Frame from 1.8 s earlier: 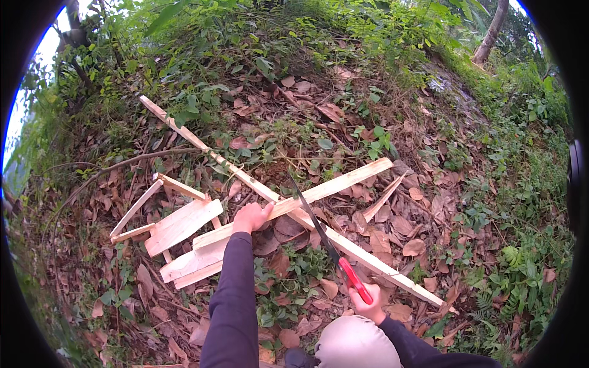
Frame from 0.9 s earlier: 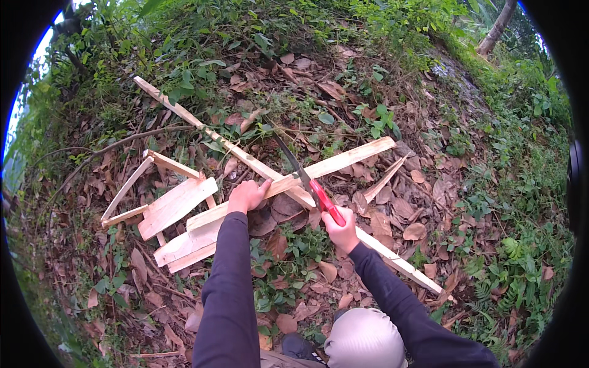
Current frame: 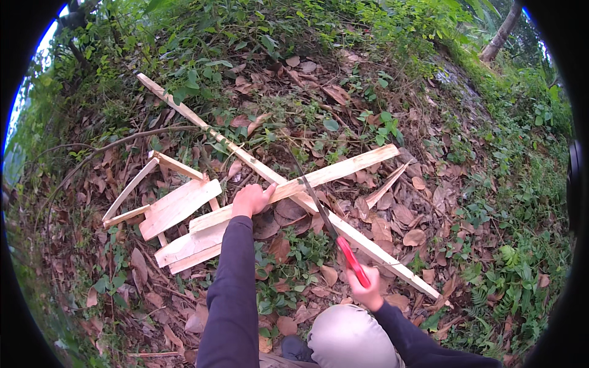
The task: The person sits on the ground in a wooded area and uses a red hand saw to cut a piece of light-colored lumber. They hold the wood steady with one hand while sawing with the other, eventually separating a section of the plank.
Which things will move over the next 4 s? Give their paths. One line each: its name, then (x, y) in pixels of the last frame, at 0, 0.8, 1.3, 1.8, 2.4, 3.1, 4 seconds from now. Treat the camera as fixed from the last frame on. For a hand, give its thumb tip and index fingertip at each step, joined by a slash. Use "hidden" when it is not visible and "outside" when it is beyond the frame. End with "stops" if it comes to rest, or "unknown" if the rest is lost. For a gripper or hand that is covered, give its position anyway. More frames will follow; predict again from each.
red-handled hand saw: (331, 228) (337, 232) (321, 194) (318, 175) (332, 226) (329, 221) (320, 195)
right hand: (347, 266)/(348, 270) (351, 264)/(346, 264) (337, 230)/(336, 233) (331, 214)/(335, 222) (345, 254)/(346, 261) (340, 249)/(338, 252) (336, 234)/(337, 239)

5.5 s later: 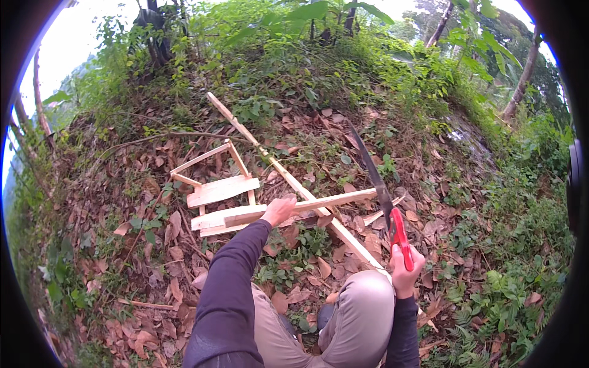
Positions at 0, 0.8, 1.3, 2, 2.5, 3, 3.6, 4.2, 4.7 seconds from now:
red-handled hand saw: (384, 198) (299, 179) (284, 199) (340, 150) (340, 144) (361, 102) (113, 123) (34, 196) hidden
thick light wooden plank: (304, 206) (263, 239) (291, 232) (317, 160) (307, 154) (305, 137) (103, 220) (38, 240) hidden
slatted wooden frame: (221, 190) (221, 190) (221, 190) (228, 195) (218, 195) (106, 247) hidden hidden hidden
left hand: (295, 216)/(290, 204) (250, 252)/(244, 241) (259, 220)/(250, 221) (237, 237)/(239, 210) (229, 247)/(231, 215) outside/(132, 286) unknown
right hand: (396, 247)/(394, 254) (302, 232)/(307, 207) (308, 236)/(310, 221) (342, 196)/(350, 182) (331, 186)/(343, 175) (363, 180)/(363, 141) (147, 218)/(135, 169) (45, 229)/(39, 211) unknown

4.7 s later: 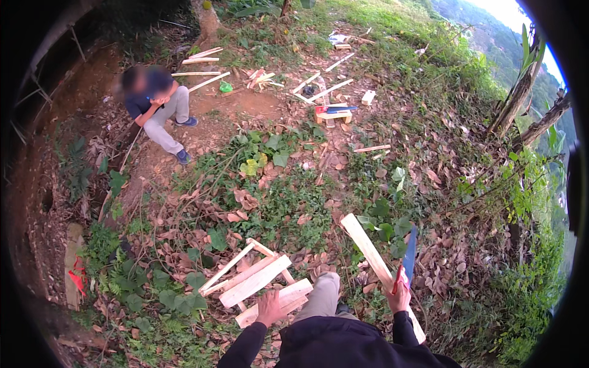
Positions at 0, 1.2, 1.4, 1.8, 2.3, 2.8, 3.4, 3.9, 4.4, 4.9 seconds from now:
red-handled hand saw: (407, 262) (382, 142) (382, 129) (378, 110) (365, 93) (370, 100) (381, 88) (382, 103) (377, 108) (378, 110)
thick light wooden plank: (386, 278) (369, 152) (368, 138) (364, 116) (348, 94) (355, 97) (366, 85) (370, 103) (365, 107) (369, 108)
slatted wooden frame: (255, 283) (264, 168) (267, 143) (272, 100) (289, 72) (320, 61) (343, 62) (342, 83) stops
left hand: (286, 316)/(276, 292) (294, 190)/(282, 176) (294, 164)/(283, 152) (288, 118)/(285, 107) (290, 85)/(295, 77) (312, 69)/(321, 65) (337, 68)/(345, 66) (338, 90)/(345, 87) (339, 100)/(339, 99) (320, 118)/(317, 116)
right hand: (388, 291)/(396, 287) (371, 160)/(377, 156) (370, 144)/(375, 141) (365, 120)/(370, 118) (344, 97)/(350, 95) (349, 98)/(355, 97) (359, 85)/(365, 83) (365, 101)/(369, 100) (360, 106)/(363, 104) (362, 106)/(366, 106)

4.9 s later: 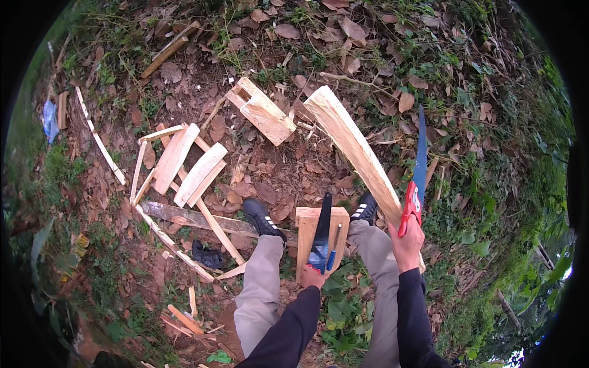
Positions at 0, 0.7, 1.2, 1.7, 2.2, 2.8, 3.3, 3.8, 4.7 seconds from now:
red-handled hand saw: (418, 177) (427, 175) (431, 182) (433, 187) (435, 184) (432, 187) (416, 197) (442, 209) (486, 209)
thick light wooden plank: (379, 184) (388, 165) (396, 168) (406, 166) (406, 161) (398, 173) (371, 220) (394, 222) (428, 246)
red-handled hand saw: (321, 239) (325, 238) (285, 147) (292, 61) stops
small blue-handled hammer: (334, 249) (334, 249) (334, 249) (335, 242) (327, 229) (353, 171) (375, 109) stops
left hand: (326, 274)/(307, 267) (328, 270)/(315, 275) (307, 186)/(293, 194) (337, 239)/(326, 240) (334, 237)/(328, 234) (360, 215)/(351, 209) (413, 256)/(411, 241) unknown
right hand: (390, 226)/(404, 220) (401, 221)/(414, 217) (399, 223)/(414, 222) (404, 224)/(418, 224) (406, 221)/(420, 218) (399, 225)/(413, 224) (381, 248)/(394, 241) (405, 259)/(421, 252) (451, 286)/(468, 282)

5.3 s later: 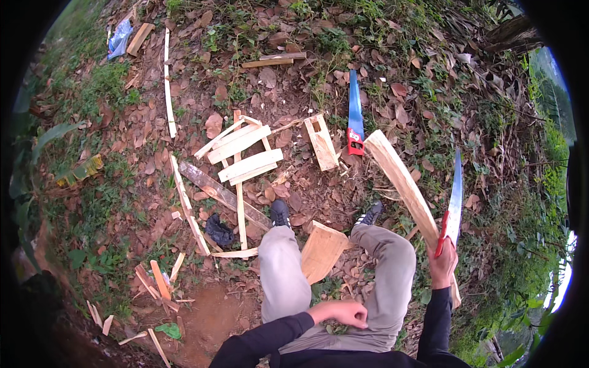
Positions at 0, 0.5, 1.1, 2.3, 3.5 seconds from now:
red-handled hand saw: (453, 207) (436, 155) (418, 166) (371, 166) (401, 174)
thick light wooden plank: (423, 216) (405, 154) (399, 179) (348, 181) (302, 189)
notched wooden block: (321, 142) (318, 141) (318, 155) (330, 194) (330, 194)
left hand: (365, 327)/(360, 322) (334, 155)/(306, 146) (328, 171)/(306, 156) (282, 173)/(284, 162) (254, 182)/(246, 174)
right hand: (430, 249)/(441, 244) (424, 189)/(431, 182) (405, 190)/(410, 185) (361, 194)/(375, 188) (384, 190)/(393, 187)

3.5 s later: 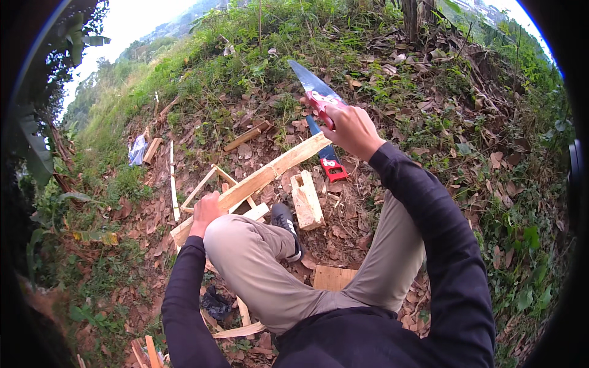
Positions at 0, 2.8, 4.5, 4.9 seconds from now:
red-handled hand saw: (318, 94) (330, 159) (305, 206) (300, 202)
thick light wooden plank: (256, 182) (263, 206) (282, 187) (284, 187)
notched wooden block: (306, 200) (308, 183) (312, 189) (312, 189)
left hand: (226, 210)/(217, 202) (258, 255)/(249, 255) (275, 203)/(268, 192) (276, 198)/(271, 193)
right hand: (323, 127)/(331, 119) (320, 204)/(324, 190) (314, 229)/(319, 232) (309, 226)/(316, 228)

